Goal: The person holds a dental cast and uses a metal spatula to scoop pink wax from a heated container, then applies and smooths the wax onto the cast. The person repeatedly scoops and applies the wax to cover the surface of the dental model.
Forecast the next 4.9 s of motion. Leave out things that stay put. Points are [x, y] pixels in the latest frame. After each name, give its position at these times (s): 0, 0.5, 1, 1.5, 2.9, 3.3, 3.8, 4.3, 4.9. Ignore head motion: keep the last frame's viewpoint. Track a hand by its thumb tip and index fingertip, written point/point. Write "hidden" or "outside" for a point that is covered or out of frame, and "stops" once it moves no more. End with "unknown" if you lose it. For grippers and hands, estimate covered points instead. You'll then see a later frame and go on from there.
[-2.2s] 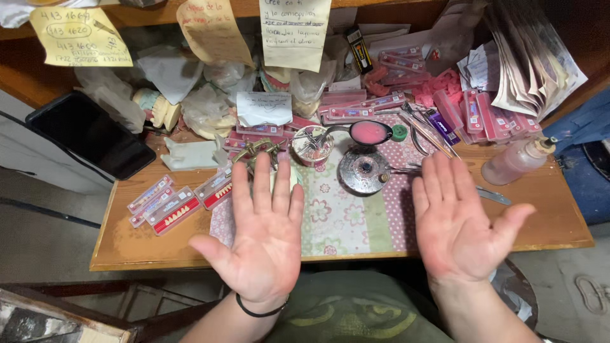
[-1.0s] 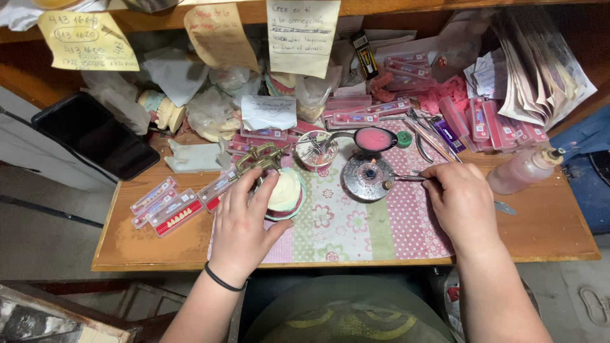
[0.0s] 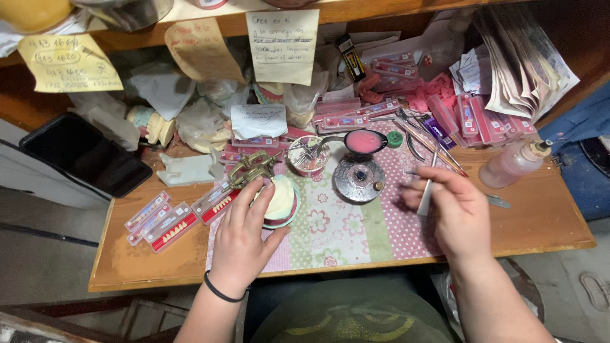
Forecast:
dental cast with pink wax on articulator: [273, 194] [274, 191] [273, 195] [306, 214] [313, 212] [312, 215] [311, 213] [319, 198] [318, 202]
metal wax spatula: [428, 184] [397, 181] [441, 206] [441, 194] [423, 220] [531, 261] [450, 204] [408, 161] [412, 161]
left hand: [284, 226]/[270, 188] [285, 226]/[271, 187] [282, 224]/[274, 194] [314, 246]/[297, 190] [322, 246]/[301, 192] [324, 250]/[301, 192] [325, 238]/[303, 187] [333, 230]/[309, 165] [327, 243]/[310, 169]
right hand: [433, 184]/[418, 171] [369, 197]/[397, 173] [420, 193]/[433, 184] [431, 204]/[435, 196] [393, 249]/[416, 217] [494, 256]/[534, 241] [439, 192]/[428, 194] [414, 148]/[399, 154] [420, 154]/[404, 154]

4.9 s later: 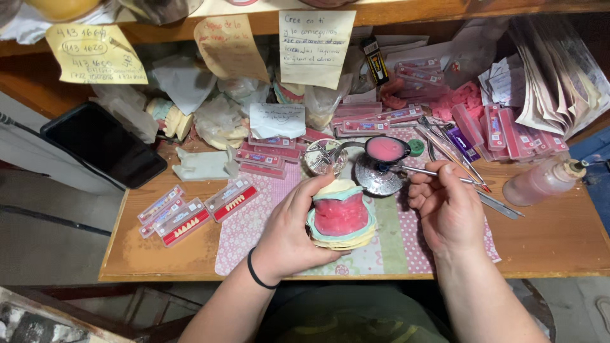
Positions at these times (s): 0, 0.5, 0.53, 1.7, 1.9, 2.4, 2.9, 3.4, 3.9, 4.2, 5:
metal wax spatula: [437, 174] [438, 175] [437, 176] [466, 189] [448, 191] [448, 204] [435, 206] stops
plastic squeeze-bottle torch: [541, 182] [541, 182] [541, 182] [541, 182] [541, 182] [541, 182] [548, 185] [390, 249] [385, 250] [385, 250] [400, 242]
left hand: [345, 254]/[332, 177] [346, 250]/[330, 176] [346, 250]/[331, 176] [349, 242]/[329, 182] [353, 243]/[330, 184] [354, 244]/[330, 179] [336, 241]/[321, 185] [354, 246]/[323, 186] [351, 237]/[324, 189] [351, 238]/[324, 188] [355, 245]/[321, 188]
right hand: [446, 167]/[429, 166] [446, 169]/[428, 167] [446, 169]/[428, 167] [480, 186]/[462, 186] [454, 221]/[443, 186] [446, 207]/[437, 199] [523, 192]/[566, 176] [371, 275]/[393, 229] [366, 272]/[389, 234] [367, 271]/[390, 234] [382, 258]/[402, 230]

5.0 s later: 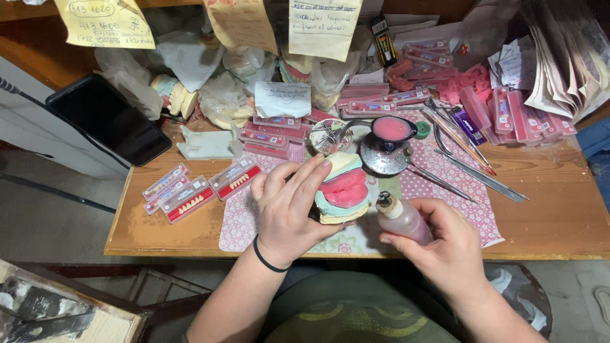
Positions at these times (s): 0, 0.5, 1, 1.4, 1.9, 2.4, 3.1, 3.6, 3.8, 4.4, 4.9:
plastic squeeze-bottle torch: [404, 220] [398, 222] [396, 225] [447, 203] [535, 157] stops
left hand: [359, 221]/[327, 164] [359, 221]/[328, 164] [357, 224]/[330, 165] [359, 223]/[329, 169] [359, 220]/[332, 167] [349, 221]/[328, 162] [332, 199]/[334, 162] [345, 211]/[340, 156] [345, 211]/[340, 157] [353, 214]/[342, 162] [354, 214]/[346, 161]
right hand: [385, 238]/[406, 210] [380, 242]/[400, 208] [379, 245]/[401, 215] [428, 218]/[455, 188] [515, 166]/[542, 146] [440, 206]/[460, 182] [355, 223]/[368, 160] stops

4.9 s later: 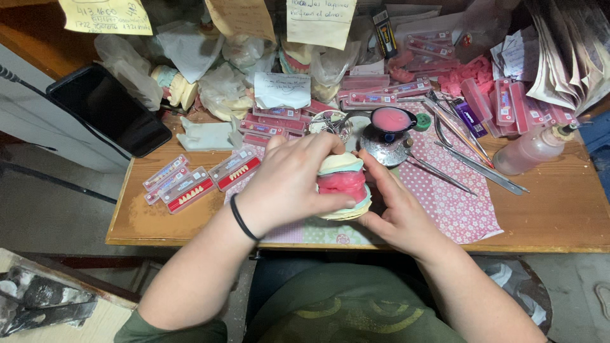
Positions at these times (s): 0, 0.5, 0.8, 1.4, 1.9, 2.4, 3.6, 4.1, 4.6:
plastic squeeze-bottle torch: [531, 150] [531, 150] [531, 150] [531, 150] [531, 150] [531, 150] [390, 219] [510, 166] [527, 151]
left hand: [349, 205]/[342, 152] [337, 210]/[338, 155] [333, 202]/[339, 156] [329, 206]/[343, 156] [331, 235]/[341, 148] [350, 225]/[335, 158] [347, 217]/[328, 155] [349, 216]/[325, 157] [339, 213]/[319, 156]
right hand: [351, 216]/[362, 153] [352, 217]/[364, 154] [352, 218]/[364, 155] [350, 217]/[363, 154] [358, 216]/[368, 152] [521, 164]/[600, 143] [375, 241]/[393, 202] [486, 179]/[526, 151] [544, 161]/[606, 145]

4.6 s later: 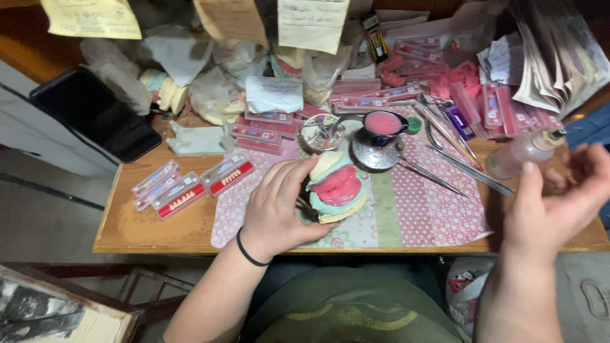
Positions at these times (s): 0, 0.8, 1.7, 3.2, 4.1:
dental cast with pink wax on articulator: [335, 186] [335, 187] [337, 188] [267, 164] [302, 186]
left hand: [333, 218]/[313, 161] [317, 194]/[319, 157] [329, 202]/[325, 156] [290, 198]/[229, 130] [316, 214]/[281, 154]
right hand: [533, 164]/[591, 149] [342, 224]/[356, 160] [342, 224]/[355, 162] [319, 243]/[313, 229] [358, 240]/[384, 187]

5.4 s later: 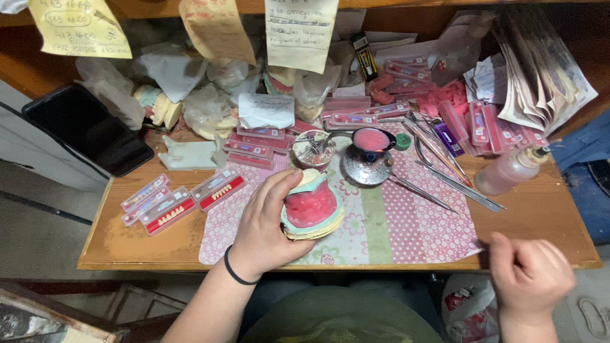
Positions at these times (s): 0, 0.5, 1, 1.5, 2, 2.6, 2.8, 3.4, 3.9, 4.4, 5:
metal wax spatula: [423, 193] [417, 190] [435, 170] [424, 173] [427, 169] [420, 173] [414, 176] [421, 174] stops
left hand: [323, 232]/[299, 176] [317, 234]/[297, 179] [312, 237]/[296, 179] [314, 235]/[295, 175] [318, 234]/[304, 180] [315, 228]/[300, 181] [309, 229]/[298, 180] [310, 231]/[305, 184] [315, 237]/[291, 173] [320, 237]/[310, 168] [321, 235]/[305, 174]
right hand: [499, 230]/[507, 263] [427, 205]/[424, 201] [435, 195]/[424, 182] [417, 172]/[409, 168] [429, 163]/[413, 161] [421, 169]/[409, 166] [421, 173]/[407, 172] [421, 170]/[407, 166] [429, 164]/[411, 165] [427, 164]/[412, 161] [431, 163]/[414, 161]

